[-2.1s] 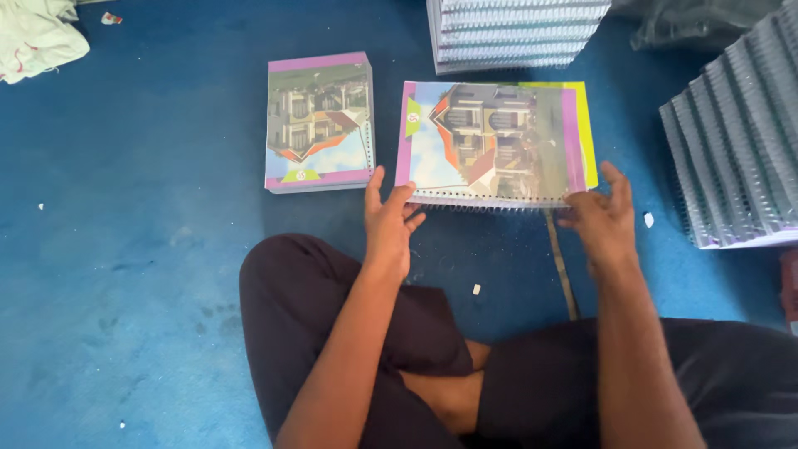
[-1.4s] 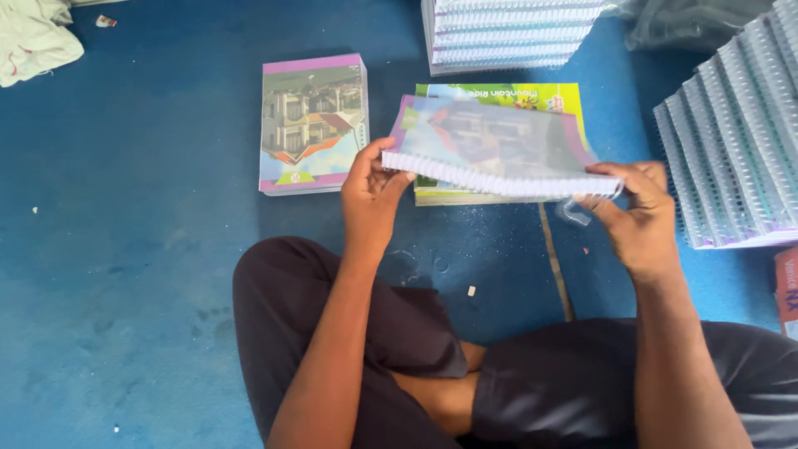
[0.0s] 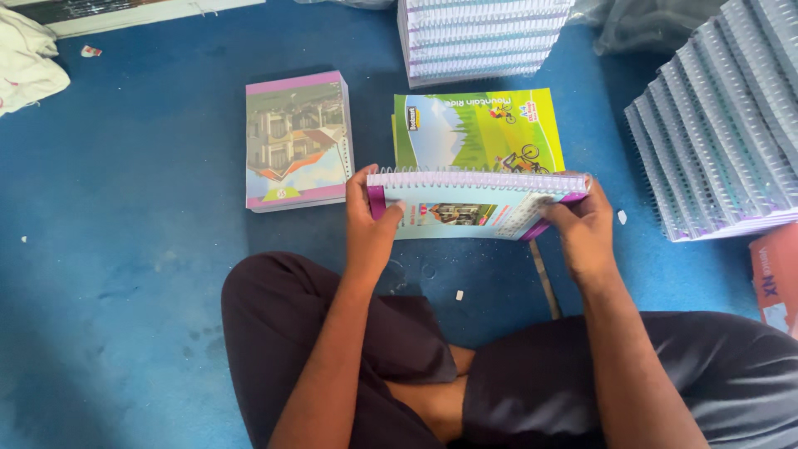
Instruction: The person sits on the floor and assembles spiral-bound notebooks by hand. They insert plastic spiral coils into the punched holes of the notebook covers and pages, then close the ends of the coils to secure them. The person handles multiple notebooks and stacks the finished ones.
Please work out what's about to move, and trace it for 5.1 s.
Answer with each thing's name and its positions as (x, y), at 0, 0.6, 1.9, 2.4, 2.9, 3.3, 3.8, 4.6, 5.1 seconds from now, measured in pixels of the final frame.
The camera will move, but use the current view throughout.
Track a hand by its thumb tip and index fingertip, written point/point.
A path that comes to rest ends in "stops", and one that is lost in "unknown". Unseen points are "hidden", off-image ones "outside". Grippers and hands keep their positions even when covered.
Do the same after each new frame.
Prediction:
spiral-bound notebook with purple house cover: (474, 208) (478, 211) (497, 214) (496, 213) (497, 214) (498, 214) (496, 213) (511, 214) (531, 225)
left hand: (399, 204)/(378, 167) (574, 214)/(571, 179) (588, 203)/(592, 190) (589, 199)/(596, 190) (587, 206)/(597, 194) (591, 205)/(596, 188) (583, 207)/(582, 195) (522, 199)/(538, 181) (526, 206)/(543, 191)
right hand: (546, 206)/(551, 183) (557, 207)/(558, 195) (601, 203)/(592, 200) (597, 202)/(589, 199) (608, 198)/(601, 195) (613, 191)/(605, 194) (599, 195)/(598, 197) (569, 216)/(575, 195) (616, 244)/(590, 214)

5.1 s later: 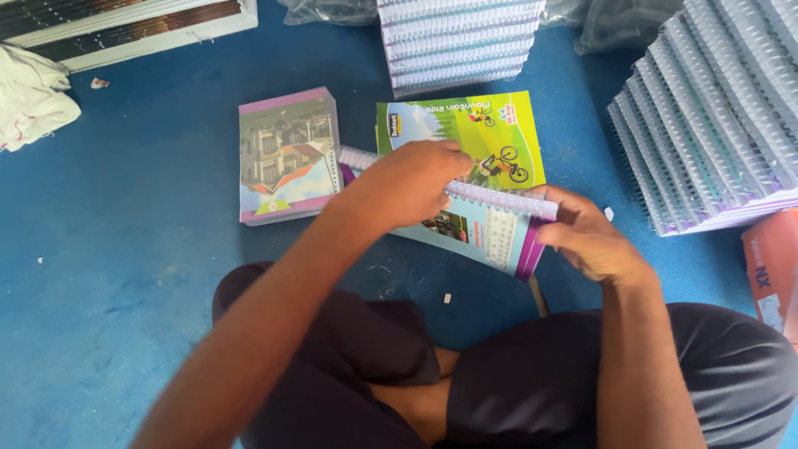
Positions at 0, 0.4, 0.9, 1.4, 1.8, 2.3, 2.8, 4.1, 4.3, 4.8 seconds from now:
spiral-bound notebook with purple house cover: (449, 220) (466, 208) (465, 208) (499, 231) (488, 226) (486, 230) (492, 221) (420, 238) (420, 235) (295, 244)
left hand: (441, 199)/(457, 181) (457, 164)/(484, 161) (464, 147)/(466, 157) (464, 184)/(481, 213) (441, 181)/(467, 210) (452, 213)/(454, 155) (390, 195)/(381, 164) (164, 206)/(121, 107) (265, 121)/outside outside/(779, 68)
right hand: (537, 235)/(518, 204) (598, 198)/(544, 175) (551, 195)/(570, 133) (563, 213)/(563, 170) (554, 223)/(555, 188) (559, 230)/(560, 198) (576, 212)/(589, 172) (569, 227)/(581, 165) (562, 226)/(574, 159) (590, 251)/(595, 136)

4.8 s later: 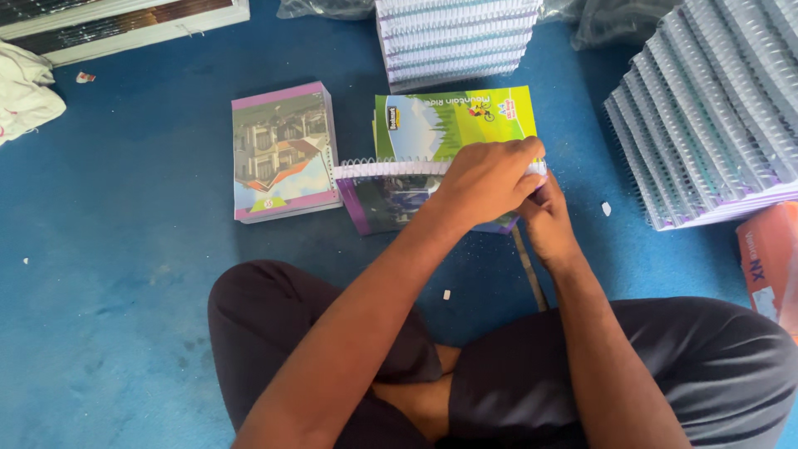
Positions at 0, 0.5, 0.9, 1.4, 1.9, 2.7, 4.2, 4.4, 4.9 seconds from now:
spiral-bound notebook with purple house cover: (430, 196) (413, 198) (427, 195) (446, 200) (457, 205) (453, 206) (455, 204) (457, 201) (464, 206)
left hand: (538, 176)/(533, 159) (525, 175)/(524, 155) (523, 175)/(524, 157) (528, 183)/(528, 165) (533, 188)/(529, 180) (529, 190)/(532, 175) (425, 196)/(429, 147) (399, 208)/(377, 164) (412, 207)/(398, 189)
right hand: (511, 197)/(513, 166) (546, 173)/(534, 172) (536, 170)/(527, 172) (540, 182)/(531, 181) (542, 185)/(536, 185) (543, 177)/(541, 182) (515, 199)/(515, 177) (515, 196)/(514, 181) (522, 200)/(520, 185)

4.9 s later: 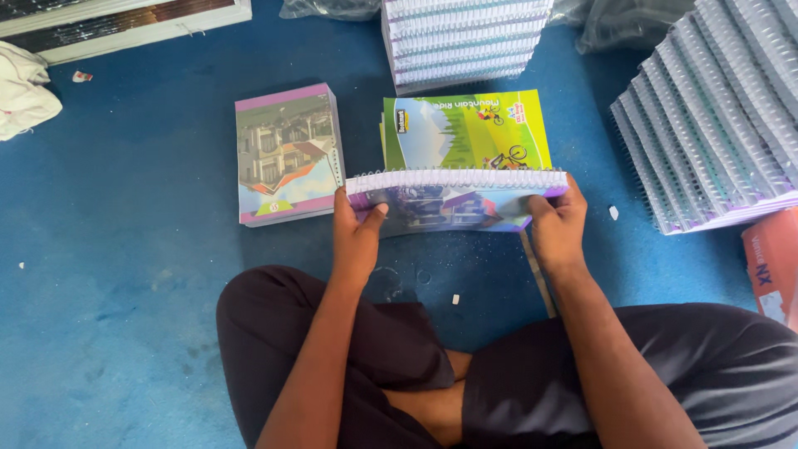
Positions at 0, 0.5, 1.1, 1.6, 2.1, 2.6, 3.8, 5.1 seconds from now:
spiral-bound notebook with purple house cover: (453, 206) (451, 203) (454, 209) (465, 129) (445, 79) (437, 90) outside outside
left hand: (383, 206)/(366, 183) (372, 210)/(353, 164) (475, 194)/(486, 169) (428, 114)/(420, 84) (374, 95)/(364, 67) (375, 123)/(366, 92) outside outside
right hand: (529, 199)/(528, 179) (519, 202)/(517, 180) (515, 202)/(517, 177) (526, 178)/(531, 144) (491, 118)/(503, 81) (477, 144)/(487, 103) outside outside

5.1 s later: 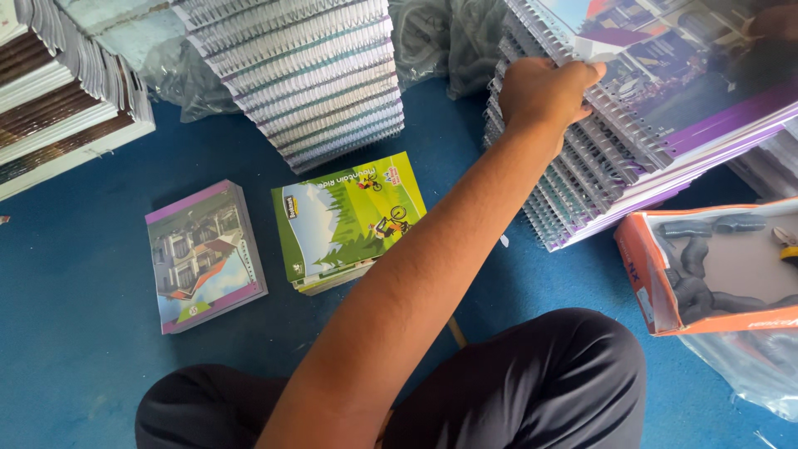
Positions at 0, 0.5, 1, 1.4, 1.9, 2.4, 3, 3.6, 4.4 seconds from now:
left hand: (600, 68)/(591, 71) (566, 65)/(552, 76) (380, 205)/(377, 196) (351, 237)/(349, 227) (292, 289)/(291, 251) (288, 275)/(298, 261) (290, 279)/(295, 259) (295, 274)/(296, 257) (294, 268)/(299, 257)
right hand: (661, 53)/(661, 42) (667, 35)/(672, 16) (464, 179)/(465, 159) (424, 230)/(418, 217) (431, 230)/(425, 216) (433, 227)/(427, 214) stops

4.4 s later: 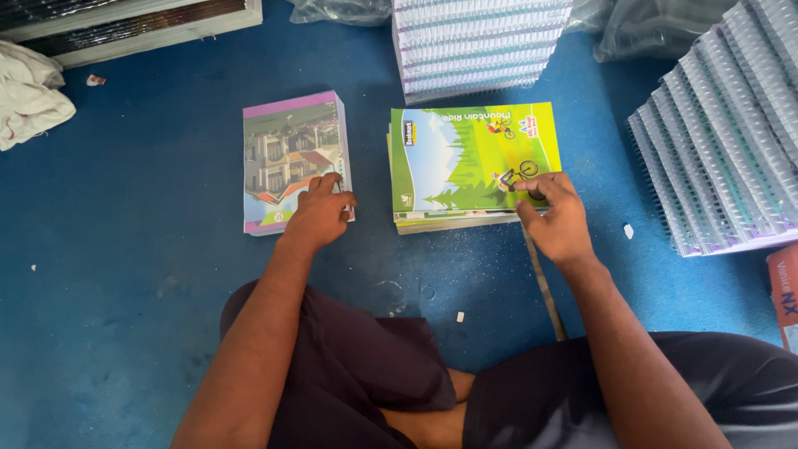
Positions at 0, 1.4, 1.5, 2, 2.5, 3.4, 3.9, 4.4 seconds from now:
right hand: (522, 204)/(517, 187) (522, 202)/(516, 186) (521, 202)/(516, 186) (522, 202)/(518, 184) (522, 202)/(516, 185) (388, 267)/(369, 220) (386, 259)/(367, 217) (386, 256)/(366, 215)

